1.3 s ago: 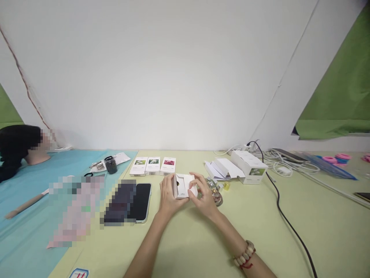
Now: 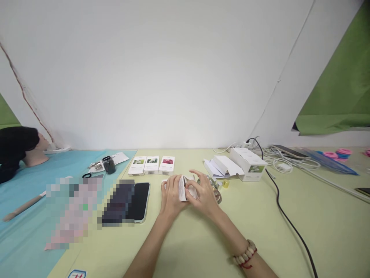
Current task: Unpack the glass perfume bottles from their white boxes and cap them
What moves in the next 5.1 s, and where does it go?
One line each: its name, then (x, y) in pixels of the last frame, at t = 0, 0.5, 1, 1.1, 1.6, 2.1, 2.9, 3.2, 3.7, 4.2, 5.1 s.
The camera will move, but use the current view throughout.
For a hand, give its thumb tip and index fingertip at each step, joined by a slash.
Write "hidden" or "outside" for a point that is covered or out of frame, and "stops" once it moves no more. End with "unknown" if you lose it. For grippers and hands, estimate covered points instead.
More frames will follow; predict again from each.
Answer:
white perfume box with red flower picture: (183, 188) (180, 187) (178, 187) (179, 191) (178, 196) (178, 195) (173, 184) (173, 188) (174, 185) (173, 185) (166, 179)
gold bottle cap: hidden hidden (179, 185) (182, 184) (180, 185) (182, 184) (178, 183) (184, 189) (185, 186) (186, 182) (193, 180)
left hand: (190, 195)/(183, 177) (187, 194)/(179, 178) (186, 193)/(173, 177) (185, 194)/(177, 175) (172, 176)/(175, 170) (168, 167)/(168, 159) (177, 189)/(176, 173) (178, 193)/(182, 179) (177, 191)/(180, 176) (178, 190)/(178, 175) (168, 189)/(169, 169)
right hand: (189, 191)/(187, 188) (191, 192)/(185, 189) (188, 193)/(186, 191) (189, 191)/(187, 191) (190, 189)/(187, 192) (192, 187)/(189, 191) (185, 189)/(182, 182) (184, 194)/(183, 192) (184, 190)/(183, 187) (191, 183)/(190, 179) (193, 182)/(191, 177)

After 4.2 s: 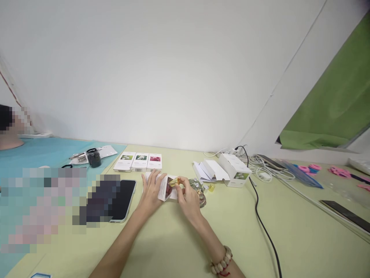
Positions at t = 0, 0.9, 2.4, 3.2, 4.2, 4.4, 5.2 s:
white perfume box with red flower picture: (160, 185) (153, 179) stops
glass perfume bottle: (170, 188) (170, 190) (171, 197) stops
gold bottle cap: (174, 183) (181, 182) (174, 189) (173, 192) (174, 191) (173, 189) (209, 177)
left hand: (165, 190)/(167, 175) (154, 188)/(157, 169) (176, 200)/(176, 192) (179, 205)/(179, 193) (177, 202)/(177, 194) (176, 201)/(177, 196) (181, 204)/(178, 197)
right hand: (178, 185)/(178, 180) (181, 184)/(180, 179) (173, 192)/(170, 187) (176, 189)/(172, 188) (170, 192)/(170, 188) (170, 191)/(169, 186) (204, 174)/(205, 172)

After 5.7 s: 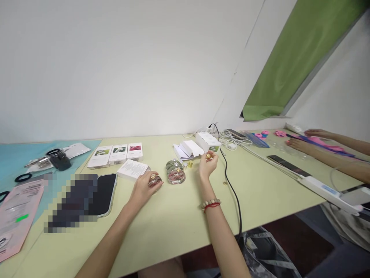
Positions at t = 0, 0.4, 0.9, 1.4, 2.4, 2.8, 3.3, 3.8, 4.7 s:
glass perfume bottle: (154, 180) (153, 182) (153, 181) (154, 181) (154, 181) (155, 182) (172, 189) (176, 185) (174, 186)
gold bottle cap: (209, 157) (198, 162) hidden hidden hidden (192, 166) hidden hidden hidden
left hand: (161, 183)/(158, 176) (161, 182)/(159, 178) (161, 182)/(159, 179) (161, 182)/(158, 179) (161, 182)/(159, 179) (161, 185)/(159, 174) (175, 195)/(174, 178) (175, 192)/(173, 186) (164, 183)/(163, 179)
right hand: (207, 155)/(211, 152) (196, 166)/(198, 160) (204, 169)/(210, 164) (204, 171)/(213, 168) unknown

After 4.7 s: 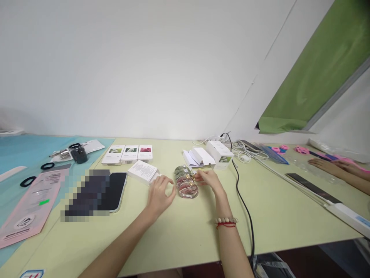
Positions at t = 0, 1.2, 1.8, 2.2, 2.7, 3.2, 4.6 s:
white perfume box with red flower picture: (143, 172) (154, 177) (150, 169) (145, 165) (151, 165) (152, 166) (153, 176)
white cardboard box insert: hidden hidden (160, 166) (164, 164) (194, 153) (221, 151) (205, 153)
left hand: (172, 187)/(172, 184) (159, 186)/(147, 173) (156, 174)/(147, 159) (148, 173)/(141, 157) (151, 175)/(145, 158) (155, 176)/(145, 160) (142, 163)/(150, 164)
right hand: (198, 171)/(196, 176) (210, 162)/(202, 165) (167, 174)/(163, 168) (180, 165)/(179, 161) (197, 161)/(198, 157) (214, 163)/(216, 161) (209, 165)/(217, 159)

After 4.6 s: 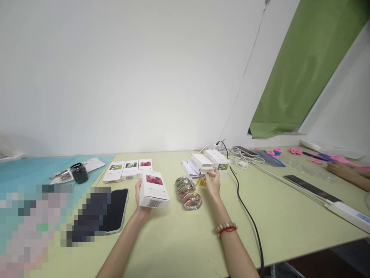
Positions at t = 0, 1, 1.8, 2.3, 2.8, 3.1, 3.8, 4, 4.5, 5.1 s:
white perfume box with red flower picture: (154, 190) (195, 168) (233, 159) (204, 159) (171, 163) (158, 178) (168, 174) (165, 168) (161, 165) (158, 164)
left hand: (143, 178)/(151, 178) (161, 183)/(158, 171) (160, 187)/(160, 184) (159, 184)/(160, 185) (159, 184)/(164, 179) (142, 182)/(146, 181) (157, 188)/(156, 180) (155, 181)/(155, 171) (155, 178)/(150, 170) (153, 178)/(148, 171)
right hand: (208, 174)/(215, 168) (185, 179)/(192, 167) (214, 167)/(243, 166) (206, 172)/(213, 162) (176, 185)/(182, 172) (161, 195)/(162, 183) (162, 189)/(162, 180) (160, 183)/(163, 175) (159, 183)/(163, 172) (157, 185)/(157, 173)

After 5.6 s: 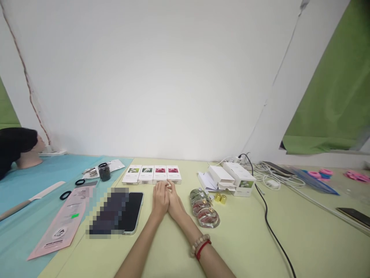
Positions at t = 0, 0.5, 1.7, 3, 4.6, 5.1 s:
glass perfume bottle: (208, 219) (208, 219) (211, 219) (206, 209) (206, 213) (206, 213)
white perfume box with green picture: (242, 180) (242, 180) (242, 180) (240, 176) (212, 182) (173, 197)
left hand: (165, 190)/(169, 186) (159, 189)/(163, 189) (209, 227)/(206, 218) (210, 217)/(197, 191) (205, 225)/(192, 191) (195, 219)/(191, 195)
right hand: (166, 193)/(163, 183) (205, 175)/(206, 168) (238, 182)/(233, 179) (238, 187)/(255, 188) (223, 193)/(249, 180) (181, 215)/(189, 184)

